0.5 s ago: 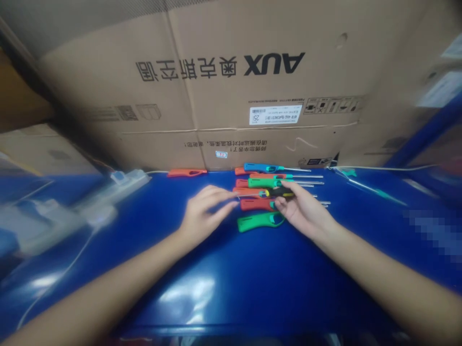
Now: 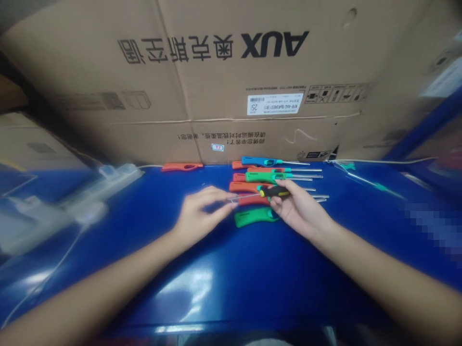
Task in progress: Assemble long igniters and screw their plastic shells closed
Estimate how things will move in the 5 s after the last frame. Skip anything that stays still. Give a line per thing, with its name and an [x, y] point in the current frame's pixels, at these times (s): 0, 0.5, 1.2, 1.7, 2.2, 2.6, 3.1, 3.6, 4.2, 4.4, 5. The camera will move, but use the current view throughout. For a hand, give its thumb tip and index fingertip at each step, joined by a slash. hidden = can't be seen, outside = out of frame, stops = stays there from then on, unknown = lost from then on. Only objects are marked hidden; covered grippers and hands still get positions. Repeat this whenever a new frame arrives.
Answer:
black and yellow screwdriver: [270, 191] [276, 188] [277, 188] [280, 191] [277, 188] [279, 186] [270, 197] [267, 200] [266, 200] [265, 202] [278, 198]
green long igniter: [261, 215] [261, 215] [261, 215] [261, 215] [261, 215] [262, 214] [267, 229] [268, 231] [268, 232] [268, 232] [280, 229]
left hand: [235, 205]/[239, 200] [234, 206]/[237, 205] [236, 206]/[238, 207] [240, 214]/[243, 215] [245, 221]/[246, 222] [247, 232]/[253, 208] [252, 250]/[259, 226] [251, 248]/[260, 230] [251, 247]/[261, 231] [251, 248]/[260, 231] [267, 247]/[275, 231]
right hand: [274, 180]/[278, 183] [281, 175]/[283, 181] [283, 175]/[283, 181] [283, 174]/[288, 181] [275, 186]/[280, 174] [274, 192]/[285, 160] [264, 209]/[269, 174] [262, 212]/[265, 176] [261, 212]/[264, 178] [260, 216]/[263, 179] [268, 210]/[260, 182]

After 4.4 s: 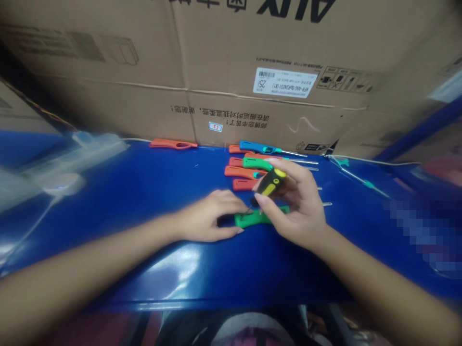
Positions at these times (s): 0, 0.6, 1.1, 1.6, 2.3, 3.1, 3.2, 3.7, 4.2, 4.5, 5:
black and yellow screwdriver: [266, 186] [280, 184] [296, 180] [295, 180] [303, 180] [303, 183] [298, 182] [305, 179] [311, 182] [299, 177] [308, 190]
green long igniter: [259, 218] [275, 218] [292, 209] [293, 212] [295, 209] [293, 210] [292, 211] [293, 210] [293, 211] [291, 211] [295, 210]
left hand: [242, 232]/[253, 217] [258, 232]/[268, 218] [271, 222]/[279, 205] [270, 221]/[281, 210] stops
right hand: [258, 201]/[268, 161] [268, 195]/[263, 165] [296, 173]/[282, 154] [301, 178]/[284, 155] [306, 173]/[293, 156] [307, 176]/[293, 159] [308, 178]/[290, 160] [293, 184]/[291, 166] [296, 185]/[292, 168] [293, 183]/[287, 163] [311, 179]/[298, 170]

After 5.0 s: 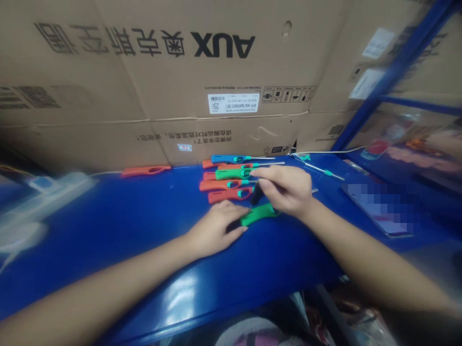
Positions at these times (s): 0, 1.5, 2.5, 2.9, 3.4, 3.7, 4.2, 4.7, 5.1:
right hand: [257, 183]/[246, 177] [245, 198]/[239, 190] [252, 185]/[240, 175] [244, 196]/[240, 182] [247, 192]/[237, 177] [246, 196]/[238, 184] [244, 203]/[241, 193] [243, 197]/[242, 184] [240, 200]/[242, 190]

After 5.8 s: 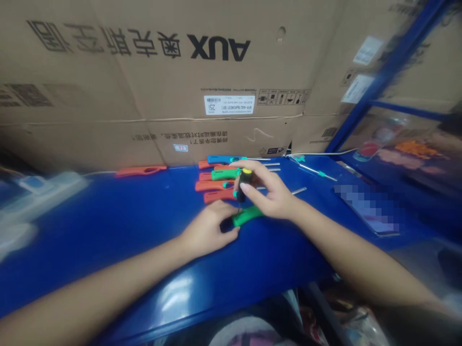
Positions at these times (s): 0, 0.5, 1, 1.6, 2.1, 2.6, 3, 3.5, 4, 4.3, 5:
black and yellow screwdriver: [243, 185] [296, 137] hidden hidden hidden [284, 177] stops
green long igniter: [253, 212] [248, 199] [230, 173] [239, 173] [237, 172] [226, 173] stops
red plastic shell half: [141, 170] [141, 170] [141, 170] [141, 170] [141, 170] [144, 167] [142, 171] [162, 172] [224, 212] [221, 220] [226, 212]
red plastic shell half: [141, 173] [141, 173] [141, 173] [141, 173] [141, 173] [144, 170] [143, 174] [164, 175] [224, 215] [223, 224] [226, 216]
left hand: [237, 227]/[244, 215] [228, 204]/[231, 194] [214, 170]/[211, 166] [230, 197]/[232, 171] [231, 197]/[234, 173] [150, 170]/[149, 170] [148, 178]/[149, 176] [162, 176]/[160, 178] [221, 222]/[221, 224] [222, 227]/[225, 216] [218, 220]/[219, 205]
right hand: [242, 188]/[232, 168] [286, 143]/[286, 137] [296, 183]/[291, 175] [282, 180]/[278, 173] [277, 174]/[273, 163] [251, 186]/[243, 182] [249, 189]/[241, 186] [248, 189]/[240, 187] [236, 231]/[229, 224] [238, 226]/[237, 222] [244, 221]/[254, 214]

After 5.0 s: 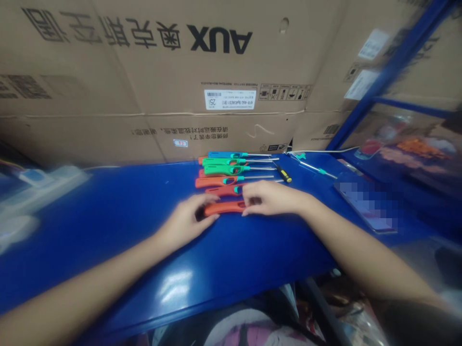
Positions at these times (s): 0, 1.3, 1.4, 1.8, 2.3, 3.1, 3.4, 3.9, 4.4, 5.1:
red plastic shell half: [225, 210] [233, 226] [233, 225] [235, 221] [235, 222] [236, 220] [237, 220] [227, 221] stops
metal igniter tube with wires: [318, 170] [318, 170] [318, 170] [318, 170] [316, 172] [320, 171] [295, 166] [244, 180] [243, 184] [237, 197]
left hand: [217, 215]/[219, 201] [218, 212]/[219, 202] [218, 214]/[220, 204] [221, 233]/[232, 217] [221, 231]/[232, 218] [221, 231]/[232, 218] [223, 229]/[232, 217] [217, 228]/[220, 218] [219, 229]/[227, 214] [218, 216]/[219, 201]
right hand: [244, 216]/[253, 209] [247, 217]/[260, 217] [247, 214]/[259, 215] [265, 178]/[275, 183] [318, 175]/[318, 173] [321, 176]/[322, 180] [294, 172]/[297, 176] [245, 185]/[243, 185] [247, 188]/[246, 188] [239, 202]/[239, 200]

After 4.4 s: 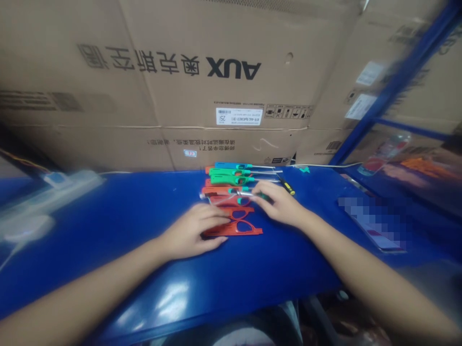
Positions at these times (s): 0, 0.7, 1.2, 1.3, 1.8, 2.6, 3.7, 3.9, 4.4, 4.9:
metal igniter tube with wires: [249, 195] [242, 207] [230, 218] [229, 219] [231, 221] [234, 229] [249, 216] [249, 219] [250, 224] [249, 225]
left hand: [223, 238]/[232, 223] [224, 225]/[225, 210] [223, 226]/[228, 222] [223, 227]/[229, 222] [224, 228]/[230, 225] [230, 234]/[233, 231] [226, 227]/[229, 220] [225, 225]/[228, 220] [226, 227]/[231, 224] [225, 228]/[228, 226]
right hand: [253, 199]/[251, 199] [245, 213]/[244, 210] [239, 222]/[234, 221] [239, 222]/[234, 221] [241, 223]/[236, 218] [238, 233]/[236, 229] [252, 219]/[269, 224] [254, 222]/[270, 226] [260, 228]/[268, 231] [259, 229]/[266, 231]

